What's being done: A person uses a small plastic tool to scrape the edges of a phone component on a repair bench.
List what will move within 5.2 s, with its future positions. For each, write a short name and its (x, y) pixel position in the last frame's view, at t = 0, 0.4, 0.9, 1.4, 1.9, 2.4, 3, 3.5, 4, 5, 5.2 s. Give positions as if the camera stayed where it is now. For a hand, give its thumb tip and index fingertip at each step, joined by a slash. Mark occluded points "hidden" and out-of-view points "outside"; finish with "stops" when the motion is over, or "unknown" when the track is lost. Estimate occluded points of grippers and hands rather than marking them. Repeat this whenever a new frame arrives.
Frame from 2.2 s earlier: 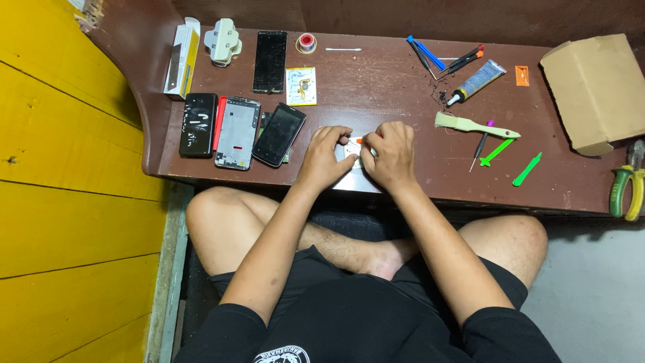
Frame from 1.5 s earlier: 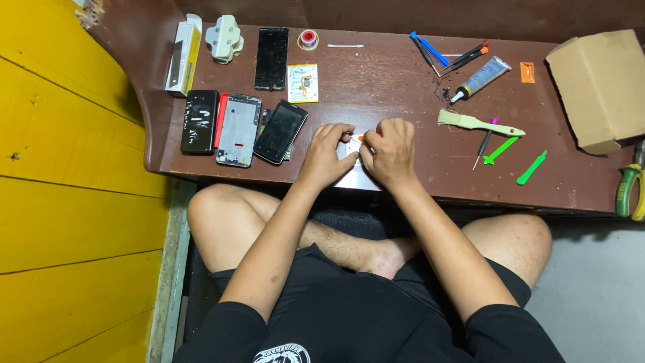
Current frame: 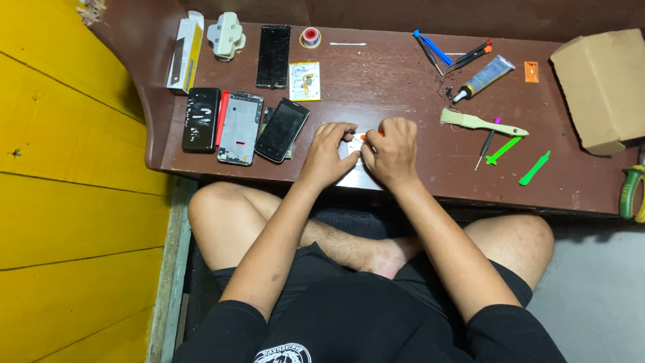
orange plastic pry tool: (369, 137) (368, 136) (368, 136) (365, 133) (423, 109) (390, 124) (383, 126) (383, 125) (378, 129) stops
right hand: (366, 138)/(375, 144) (366, 138)/(369, 142) (365, 138)/(372, 144) (365, 132)/(366, 132) (417, 113)/(417, 115) (382, 123)/(392, 125) (379, 124)/(387, 124) (378, 123)/(387, 123) (372, 126)/(381, 127) stops

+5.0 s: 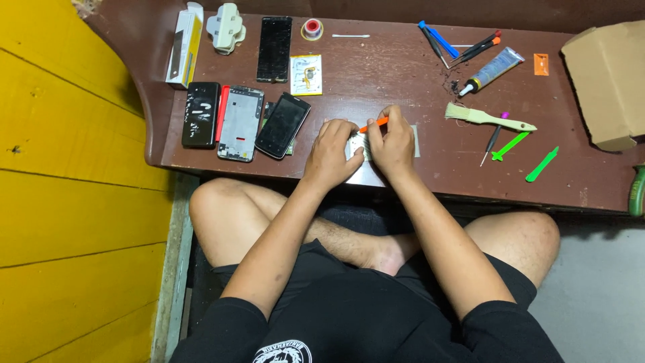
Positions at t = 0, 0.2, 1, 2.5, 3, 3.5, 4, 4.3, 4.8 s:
orange plastic pry tool: (376, 124) (377, 124) (378, 125) (372, 120) (384, 122) (392, 140) (381, 138) (378, 138) (375, 138)
right hand: (370, 122)/(381, 123) (372, 121)/(381, 122) (374, 123)/(383, 123) (366, 121)/(377, 116) (378, 129)/(384, 124) (388, 143)/(382, 136) (377, 140)/(379, 139) stops

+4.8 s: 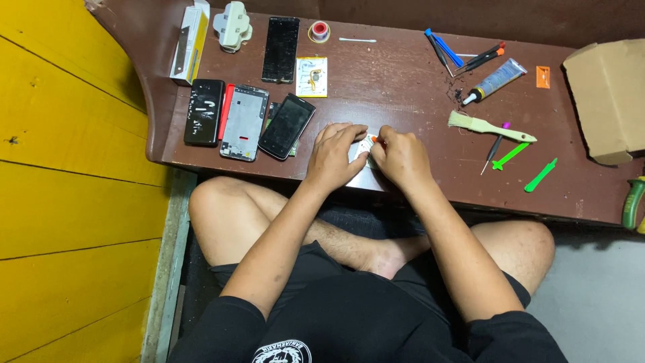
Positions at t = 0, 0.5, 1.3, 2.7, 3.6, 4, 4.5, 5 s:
orange plastic pry tool: (378, 141) (378, 143) (379, 143) (394, 157) (379, 143) (385, 148) (388, 156) (381, 146)
right hand: (377, 145)/(380, 143) (379, 148)/(383, 147) (381, 151)/(385, 152) (392, 160)/(394, 158) (380, 147)/(384, 147) (386, 155)/(386, 154) (386, 160)/(387, 156) (382, 150)/(382, 148)

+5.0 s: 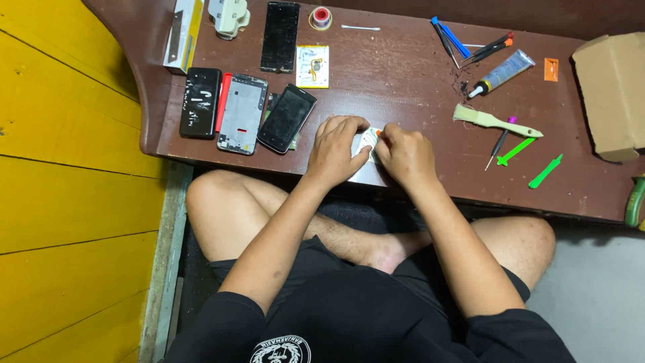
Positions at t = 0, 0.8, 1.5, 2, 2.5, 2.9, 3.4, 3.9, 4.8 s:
orange plastic pry tool: (383, 136) (393, 138) (392, 137) (391, 136) (415, 149) (409, 139) (410, 134) (418, 145) (416, 152)
silvery phone screen panel: (373, 145) (374, 146) (375, 147) (374, 147) (380, 145) (381, 145) (385, 144) (381, 150) (386, 136)
right hand: (384, 140)/(384, 138) (387, 142)/(389, 140) (385, 140)/(391, 139) (384, 141)/(389, 139) (411, 153)/(414, 150) (409, 150)/(412, 146) (410, 145)/(414, 141) (421, 154)/(420, 145) (411, 157)/(411, 154)

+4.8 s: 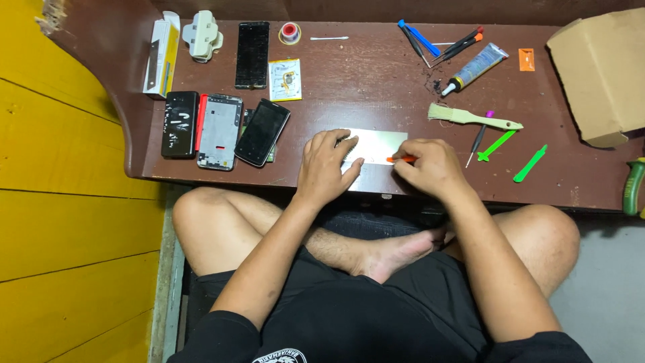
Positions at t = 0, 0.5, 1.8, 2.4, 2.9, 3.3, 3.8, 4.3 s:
orange plastic pry tool: (403, 159) (393, 161) (394, 163) (395, 162) (394, 162) (393, 163) (396, 164) (420, 166)
right hand: (399, 165)/(398, 161) (391, 165)/(389, 163) (391, 166)/(390, 165) (390, 166)/(390, 164) (390, 166)/(390, 165) (388, 167)/(389, 166) (392, 168)/(392, 166) (416, 171)/(416, 164)

